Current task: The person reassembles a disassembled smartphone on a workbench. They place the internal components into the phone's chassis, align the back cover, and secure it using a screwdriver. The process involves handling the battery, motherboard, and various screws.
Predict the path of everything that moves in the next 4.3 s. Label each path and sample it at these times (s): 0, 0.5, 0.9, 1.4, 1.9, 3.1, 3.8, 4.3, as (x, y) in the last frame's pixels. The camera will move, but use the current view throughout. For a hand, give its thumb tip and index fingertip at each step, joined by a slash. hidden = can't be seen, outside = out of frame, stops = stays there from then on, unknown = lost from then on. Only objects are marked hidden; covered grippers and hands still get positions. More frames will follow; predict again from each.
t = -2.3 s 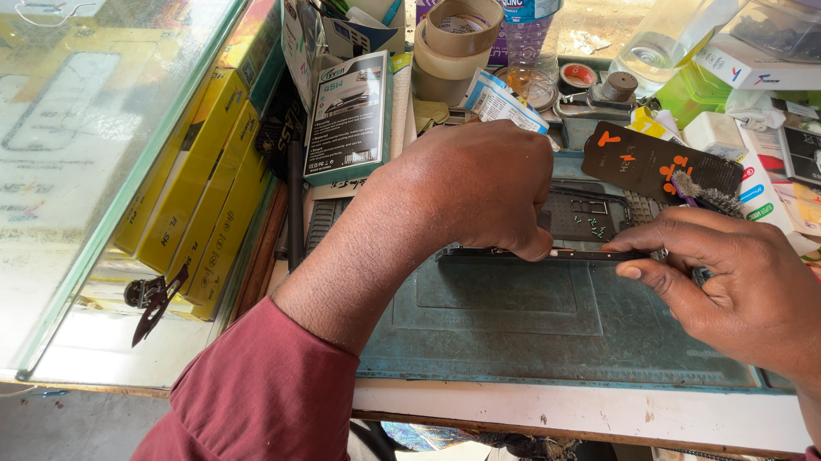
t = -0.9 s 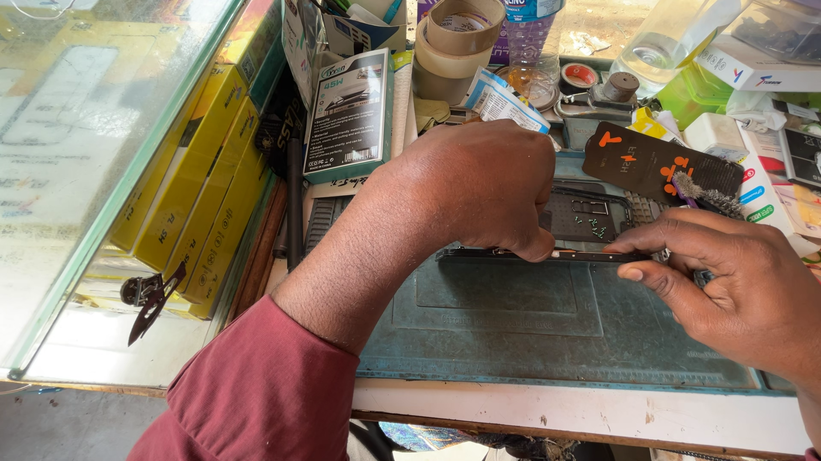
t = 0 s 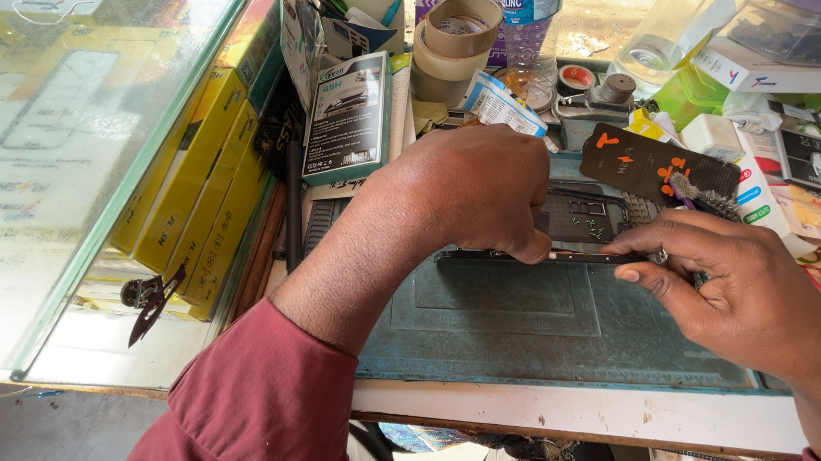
left hand: (526, 255)/(507, 225) (529, 258)/(515, 218) (528, 258)/(515, 221) (531, 260)/(517, 232) (533, 254)/(495, 246) (532, 266)/(507, 238) (532, 269)/(517, 240) (531, 267)/(510, 239)

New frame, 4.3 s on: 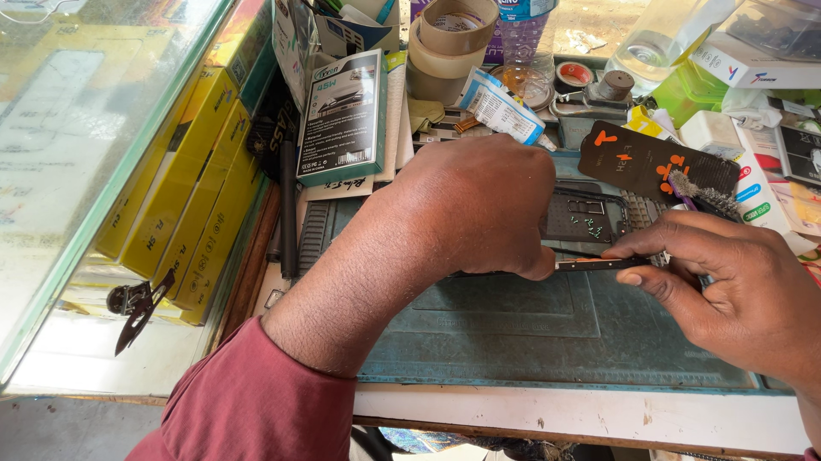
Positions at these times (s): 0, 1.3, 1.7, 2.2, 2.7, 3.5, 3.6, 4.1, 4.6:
opened smartphone body with battery: (548, 266) (549, 267) (549, 269) (533, 308) (532, 311) (530, 311) (532, 310) (525, 316) (525, 316)
left hand: (530, 270)/(508, 241) (536, 268)/(509, 237) (532, 271)/(512, 240) (521, 258)/(457, 243) (472, 264)/(448, 248) (472, 275)/(444, 258) (471, 269)/(442, 251) (469, 263)/(467, 175) (469, 250)/(469, 177)
right hand: (640, 280)/(620, 258) (617, 286)/(611, 258) (616, 291)/(611, 262) (630, 356)/(618, 312) (621, 365)/(610, 322) (618, 328)/(609, 300) (616, 330)/(607, 303) (624, 277)/(640, 190) (622, 272)/(633, 180)

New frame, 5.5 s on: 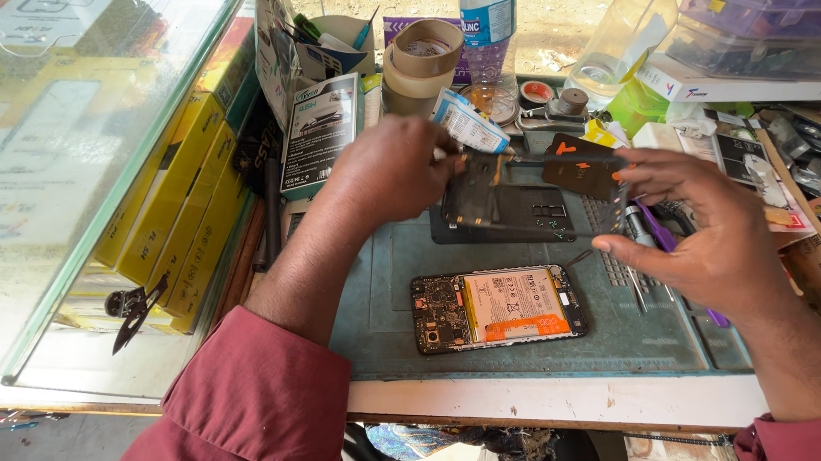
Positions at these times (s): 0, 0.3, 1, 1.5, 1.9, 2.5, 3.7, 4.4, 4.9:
black plastic phone midframe: (536, 195) (558, 170) (567, 195) (578, 229) (548, 247) (517, 272) (512, 294) stops
left hand: (461, 162)/(453, 154) (459, 137)/(460, 131) (481, 167)/(486, 159) (502, 241)/(496, 221) (458, 293)/(462, 244) (445, 318)/(450, 251) (452, 283)/(456, 258) (447, 277)/(459, 256) (444, 270)/(456, 249)
right hand: (603, 246)/(624, 161) (627, 226)/(668, 126) (642, 220)/(675, 155) (636, 229)/(664, 203) (602, 291)/(607, 234) (515, 333)/(496, 285) (504, 362)/(505, 318) (499, 362)/(500, 313) (495, 355)/(489, 311)

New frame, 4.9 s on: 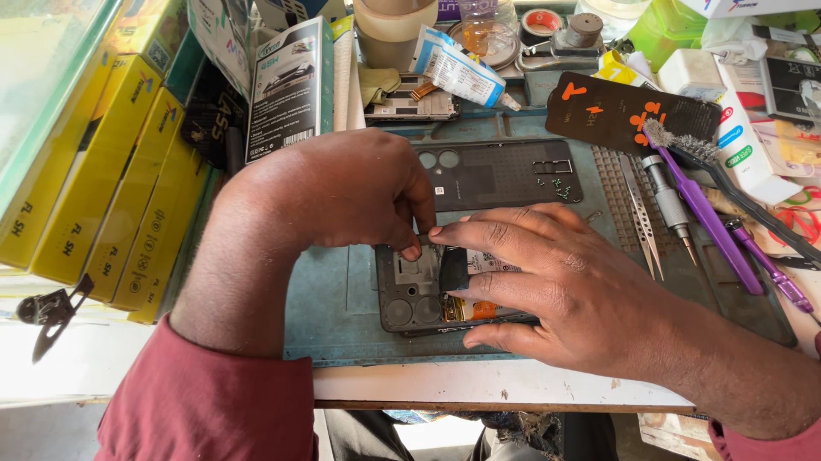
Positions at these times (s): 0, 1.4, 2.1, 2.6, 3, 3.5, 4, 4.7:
left hand: (415, 254)/(431, 227) (421, 252)/(437, 227) (424, 247)/(445, 219) (426, 252)/(436, 227) (425, 253)/(441, 224) (421, 252)/(436, 226) (418, 248)/(426, 235) (415, 253)/(423, 240)
right hand: (472, 350)/(466, 300) (478, 352)/(472, 310) (481, 344)/(484, 309) (478, 346)/(486, 312) (479, 347)/(484, 313) (480, 350)/(475, 316) (487, 358)/(468, 313) (495, 359)/(470, 306)

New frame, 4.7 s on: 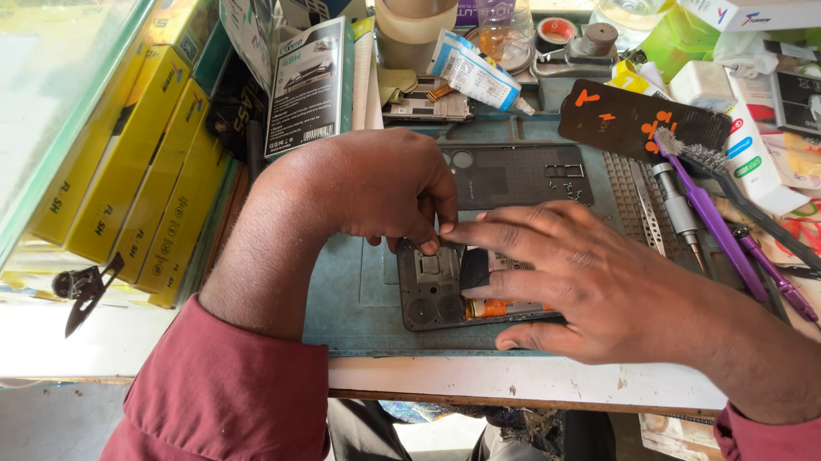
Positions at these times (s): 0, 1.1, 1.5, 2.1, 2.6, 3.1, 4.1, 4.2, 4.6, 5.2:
opened smartphone body with battery: (508, 279) (499, 285) (526, 238) (571, 153) (570, 131) (578, 132) (547, 134) (542, 134) (543, 135) (569, 109)
black plastic phone midframe: (508, 275) (499, 282) (526, 232) (580, 137) (574, 123) (582, 125) (551, 129) (546, 128) (547, 129) (570, 105)
left hand: (431, 245)/(439, 233) (449, 210)/(442, 186) (421, 8)/(424, 31) (576, 198)/(567, 132) (572, 182)/(563, 116) (569, 175)/(555, 104) (557, 111)/(546, 136) (558, 106)/(550, 133) (499, 46)/(539, 104) (510, 63)/(511, 168)
right hand: (506, 351)/(483, 299) (531, 334)/(509, 244) (568, 287)/(562, 192) (621, 207)/(632, 111) (617, 198)/(599, 118) (608, 210)/(591, 107) (577, 197)/(570, 104) (573, 197)/(571, 107) (588, 188)/(567, 110) (576, 185)/(560, 116)

